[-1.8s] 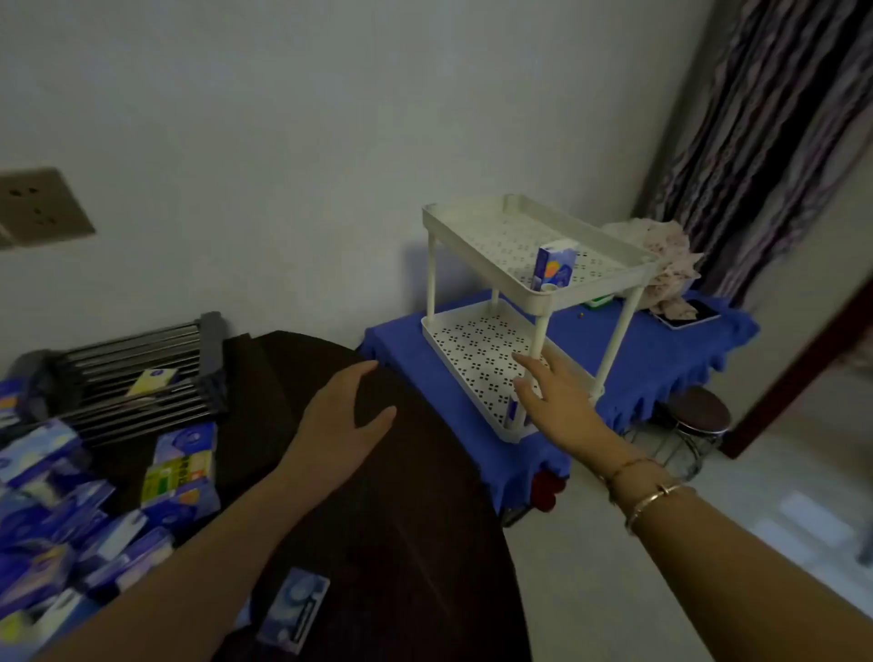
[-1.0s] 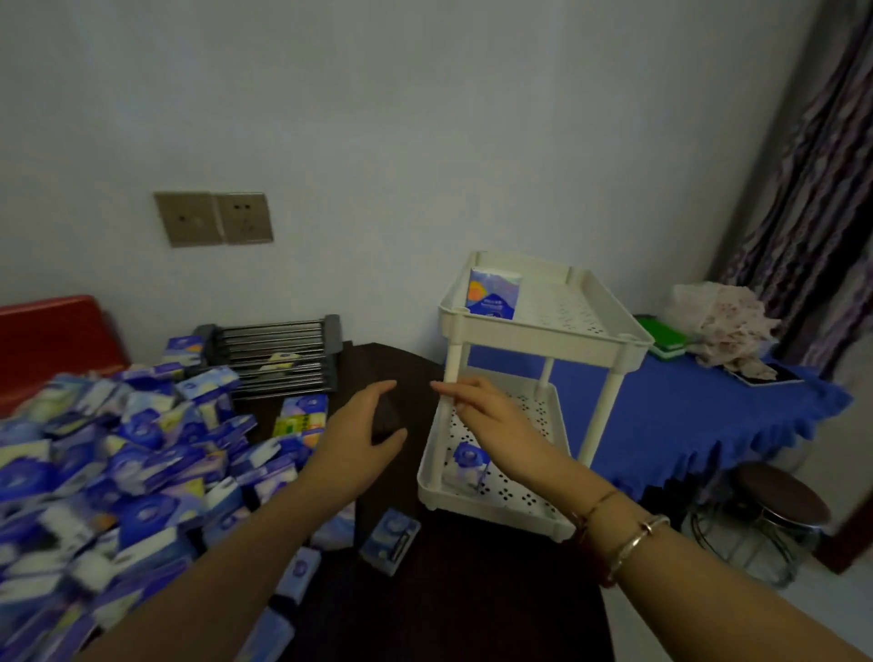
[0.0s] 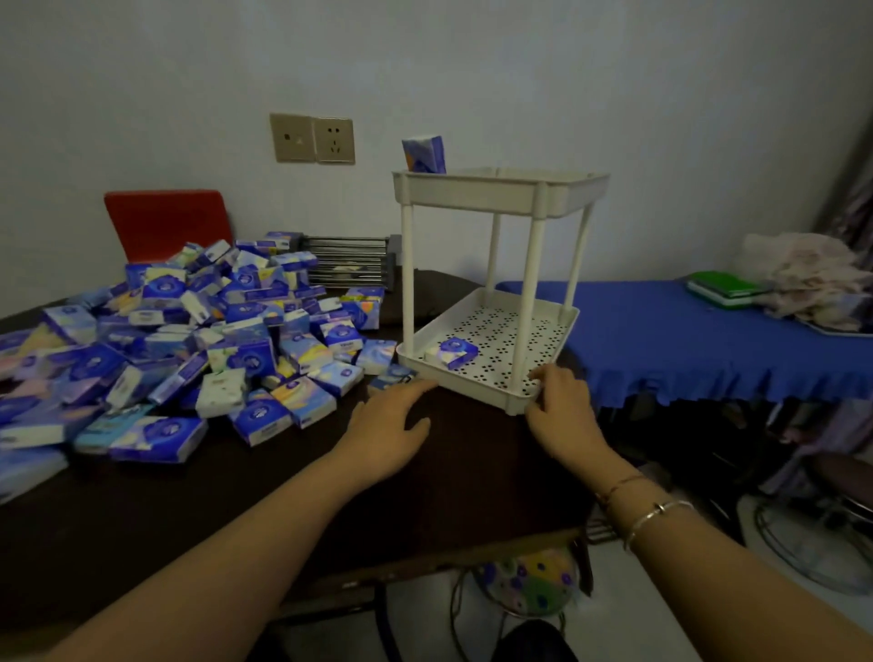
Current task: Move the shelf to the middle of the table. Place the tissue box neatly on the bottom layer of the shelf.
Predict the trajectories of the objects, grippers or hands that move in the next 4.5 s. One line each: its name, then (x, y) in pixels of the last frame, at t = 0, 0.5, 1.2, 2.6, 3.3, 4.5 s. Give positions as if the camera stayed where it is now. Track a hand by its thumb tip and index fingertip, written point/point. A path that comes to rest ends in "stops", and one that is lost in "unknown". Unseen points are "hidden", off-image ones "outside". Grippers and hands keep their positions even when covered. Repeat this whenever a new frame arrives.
white two-tier plastic shelf: (494, 284) (510, 285) (532, 283) stops
light blue tissue pack bunch: (389, 381) (370, 380) (308, 376) (321, 397) (319, 423) (452, 337)
left hand: (429, 417)/(436, 373) (371, 393)/(373, 359) (321, 393)/(309, 366) (310, 401)/(328, 373) (283, 362)/(286, 337) (351, 328)/(365, 323)
right hand: (532, 399)/(525, 386) (420, 391)/(414, 374) (368, 388)/(359, 378) (331, 397)/(329, 384) (305, 456)/(337, 398) (451, 332)/(459, 312)

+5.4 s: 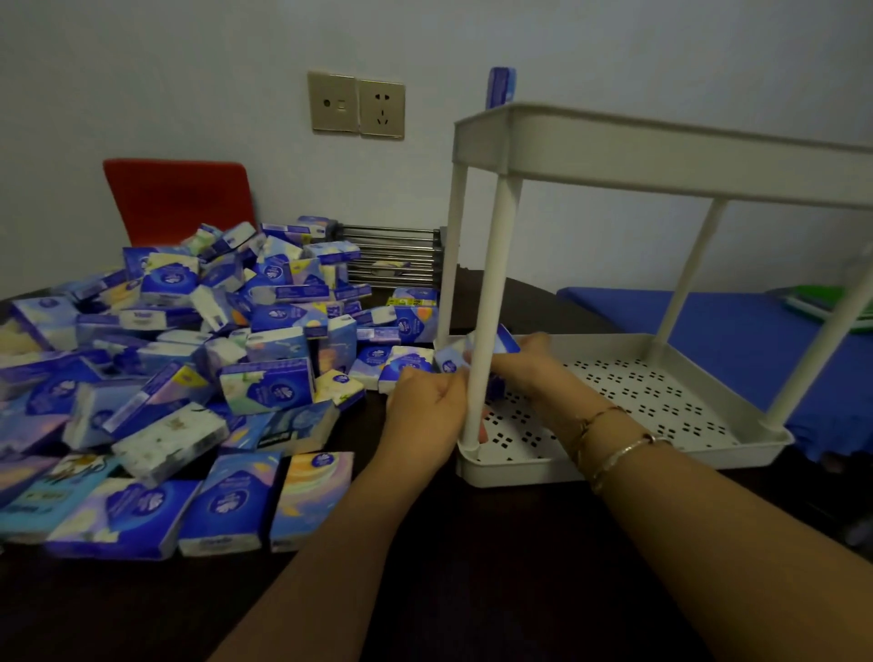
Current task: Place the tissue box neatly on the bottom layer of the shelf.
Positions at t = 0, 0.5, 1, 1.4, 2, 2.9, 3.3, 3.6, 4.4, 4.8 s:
light blue tissue pack bunch: (477, 355) (494, 362) (494, 366) (494, 369) (509, 370) (481, 347) (473, 346) stops
orange and blue swirl tissue pack: (312, 498) (312, 498) (312, 498) (312, 498) (312, 498) (312, 498) (312, 498) (312, 498) (307, 494) (281, 489)
blue tissue pack: (231, 502) (231, 502) (231, 502) (231, 502) (231, 502) (231, 502) (231, 502) (231, 502) (239, 505) (208, 484)
left hand: (469, 360)/(486, 408) (445, 363)/(449, 348) (466, 382)/(466, 362) (470, 378)/(462, 349) (465, 348)/(471, 337) (437, 362)/(446, 354) (417, 352)/(432, 326) (368, 375)/(394, 341) (244, 544)/(219, 436) (150, 474)/(183, 512)
right hand: (474, 349)/(513, 343) (484, 369)/(487, 320) (479, 384)/(500, 325) (475, 383)/(482, 347) (499, 385)/(488, 355) (468, 362)/(471, 360) (483, 368)/(487, 358) (522, 382)/(514, 348) (299, 541)/(288, 450) (275, 552)/(289, 437)

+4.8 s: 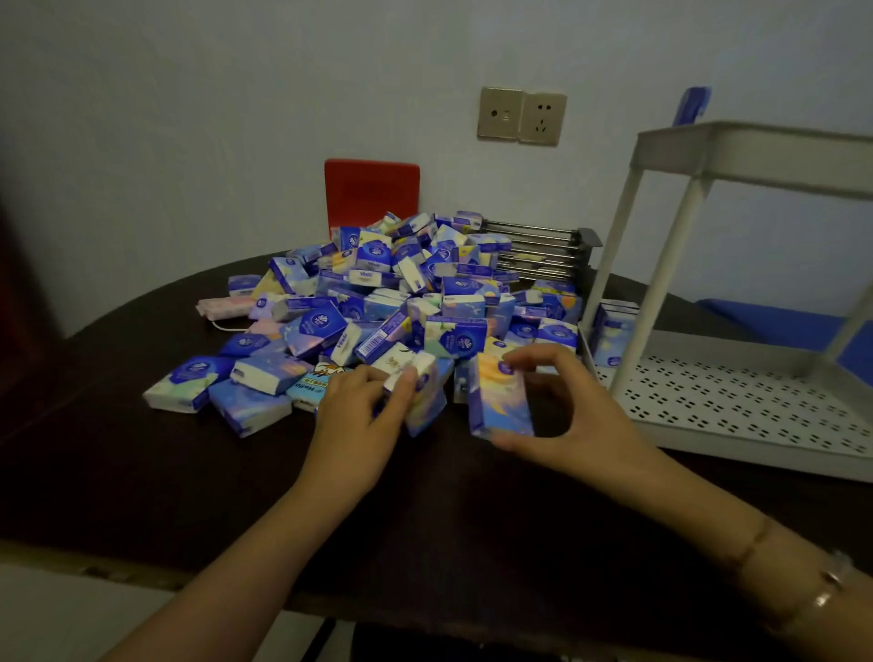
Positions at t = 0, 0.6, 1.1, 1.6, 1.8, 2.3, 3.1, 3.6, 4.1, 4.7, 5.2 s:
orange and blue swirl tissue pack: (499, 394) (413, 388) (429, 395) (566, 467) (590, 469) (587, 467) (734, 356) (639, 371) stops
blue tissue pack: (426, 393) (382, 388) (407, 386) (551, 424) (573, 425) (585, 421) (724, 335) (642, 343) (643, 337) (678, 339) hidden
blue and green tissue pack: (454, 338) (454, 338) (455, 336) (598, 392) (634, 413) (595, 405) (732, 315) (646, 332) (645, 326) (678, 328) hidden
indigo and cream tissue pack: (346, 416) (346, 416) (346, 416) (346, 416) (346, 416) (346, 416) (346, 416) (346, 416) (346, 416) (346, 416) (382, 431)
left hand: (417, 368)/(413, 406) (420, 381)/(409, 397) (441, 406)/(413, 378) (571, 479)/(551, 426) (594, 479)/(577, 422) (565, 485)/(587, 406) (604, 372)/(594, 323) (621, 305)/(647, 325) (635, 308)/(649, 320) (611, 314)/(608, 312) (397, 394)/(381, 350)
right hand: (492, 436)/(503, 362) (463, 396)/(455, 310) (476, 336)/(488, 325) (603, 380)/(596, 358) (636, 408)/(623, 383) (622, 438)/(604, 396) (719, 375)/(729, 330) (636, 390)/(640, 336) (623, 380)/(619, 343) (707, 368)/(707, 337) (483, 397)/(472, 380)

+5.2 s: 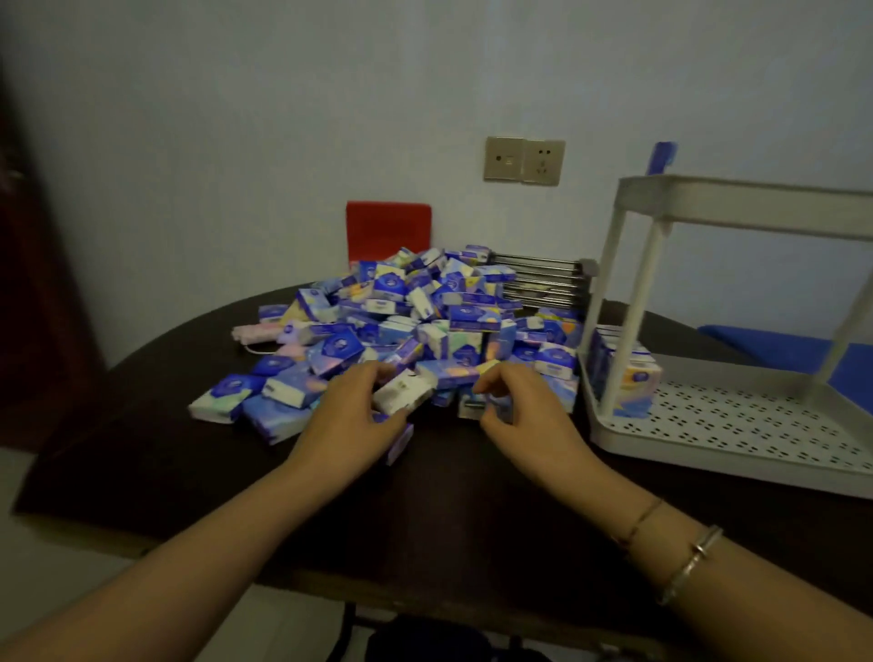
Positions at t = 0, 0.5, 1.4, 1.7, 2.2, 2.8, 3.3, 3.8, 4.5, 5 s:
indigo and cream tissue pack: (397, 442) (389, 436) (404, 364) (396, 362) (417, 370) (633, 402) (704, 372) (656, 408) (645, 408) (654, 410)
blue and pink tissue pack: (447, 373) (446, 372) (423, 355) (415, 352) (437, 358) (659, 396) (730, 356) (661, 385) (649, 385) (661, 385)
blue and white tissue pack: (475, 317) (475, 317) (475, 317) (469, 315) (477, 329) (693, 401) (754, 343) (656, 367) (650, 375) (659, 377)
left hand: (410, 406)/(397, 367) (407, 449)/(396, 391) (444, 375)/(425, 345) (441, 375)/(414, 339) (465, 387)/(428, 350) (647, 438)/(620, 363) (661, 433)/(612, 351) (655, 432)/(629, 381) (638, 427)/(624, 391) (627, 425)/(608, 365)
right hand: (486, 409)/(476, 394) (430, 390)/(462, 351) (449, 398)/(438, 336) (480, 343)/(473, 304) (479, 338)/(477, 312) (639, 419)/(668, 370) (711, 372)/(722, 332) (654, 417)/(639, 353) (646, 421)/(641, 376) (675, 410)/(684, 355)

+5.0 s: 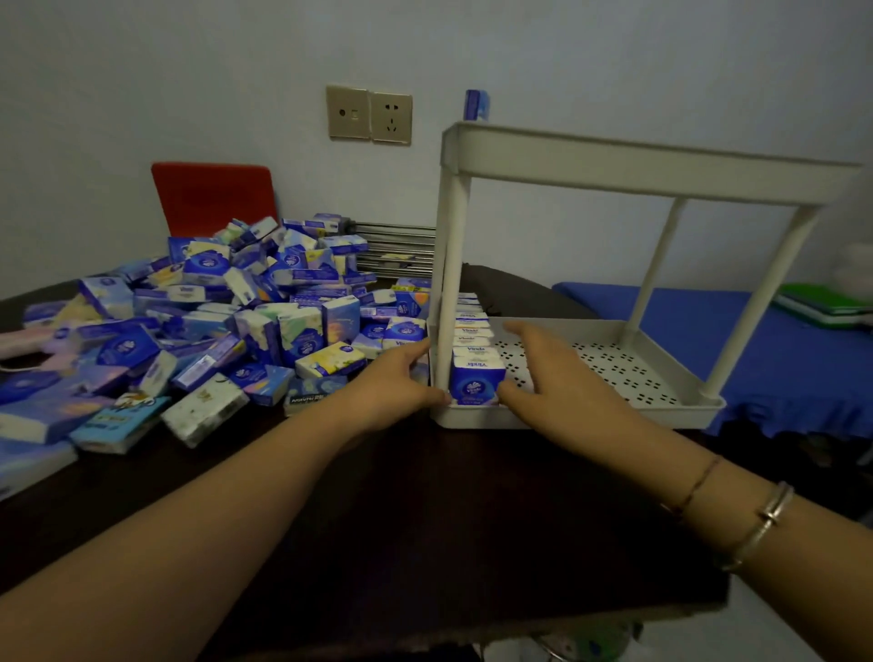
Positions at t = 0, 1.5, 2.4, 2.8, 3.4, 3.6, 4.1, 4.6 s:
purple-blue tissue pack: (207, 363) (211, 325) (220, 330) (208, 348) (158, 318) (182, 312) (338, 303) (496, 332)
yellow tissue pack: (330, 360) (330, 372) (274, 323) (243, 335) (208, 318) (232, 307) (358, 313) (506, 325)
blue tissue pack with pink streak: (261, 381) (261, 381) (261, 381) (261, 381) (279, 332) (293, 296) (400, 286) (564, 334)
left hand: (451, 398)/(438, 337) (213, 317)/(195, 316) (228, 326)/(233, 334) (218, 317)/(207, 331) (186, 305)/(177, 302) (207, 290)/(208, 287) (375, 267)/(379, 289) (558, 327)/(518, 290)
right hand: (486, 378)/(496, 320) (308, 383)/(342, 349) (263, 358)/(277, 297) (273, 368)/(249, 301) (278, 342)/(304, 308) (307, 317)/(335, 295) (395, 338)/(430, 305) (550, 372)/(532, 322)

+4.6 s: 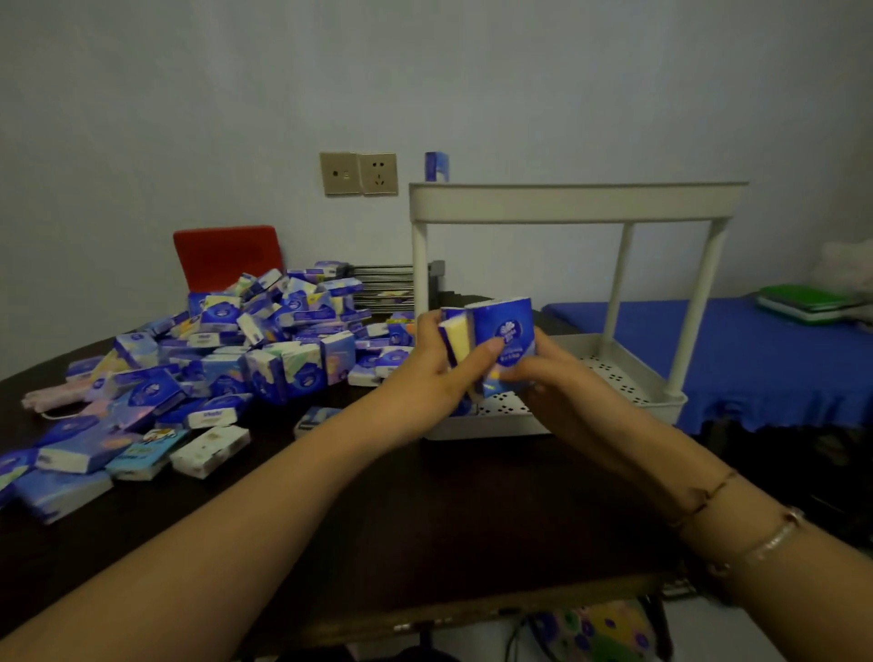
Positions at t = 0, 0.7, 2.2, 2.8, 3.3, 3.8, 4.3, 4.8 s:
purple-blue tissue pack: (450, 348) (500, 325) (464, 320) hidden hidden hidden hidden hidden
yellow tissue pack: (460, 341) (501, 334) (464, 326) hidden hidden hidden hidden hidden
blue tissue pack with pink streak: (503, 344) (502, 352) (472, 348) (472, 348) hidden hidden hidden hidden
pastel blue-pink tissue pack: (85, 445) (85, 445) (85, 445) (85, 445) (81, 452) (84, 433) (98, 426) (120, 439)
dark blue tissue pack with white end: (218, 411) (218, 411) (218, 411) (218, 411) (209, 411) (206, 412) (147, 413) (145, 407)
left hand: (496, 338)/(469, 311) (467, 347)/(454, 331) (436, 336)/(465, 315) (93, 444)/(97, 423) (100, 453)/(43, 431) (116, 459)/(48, 421) (132, 455)/(74, 417) (132, 466)/(94, 402)
right hand: (496, 378)/(480, 337) (499, 376)/(507, 338) (490, 343)/(479, 322) (234, 408)/(227, 389) (183, 428)/(209, 391) (184, 425)/(214, 398) (152, 399)/(128, 378) (163, 377)/(136, 370)

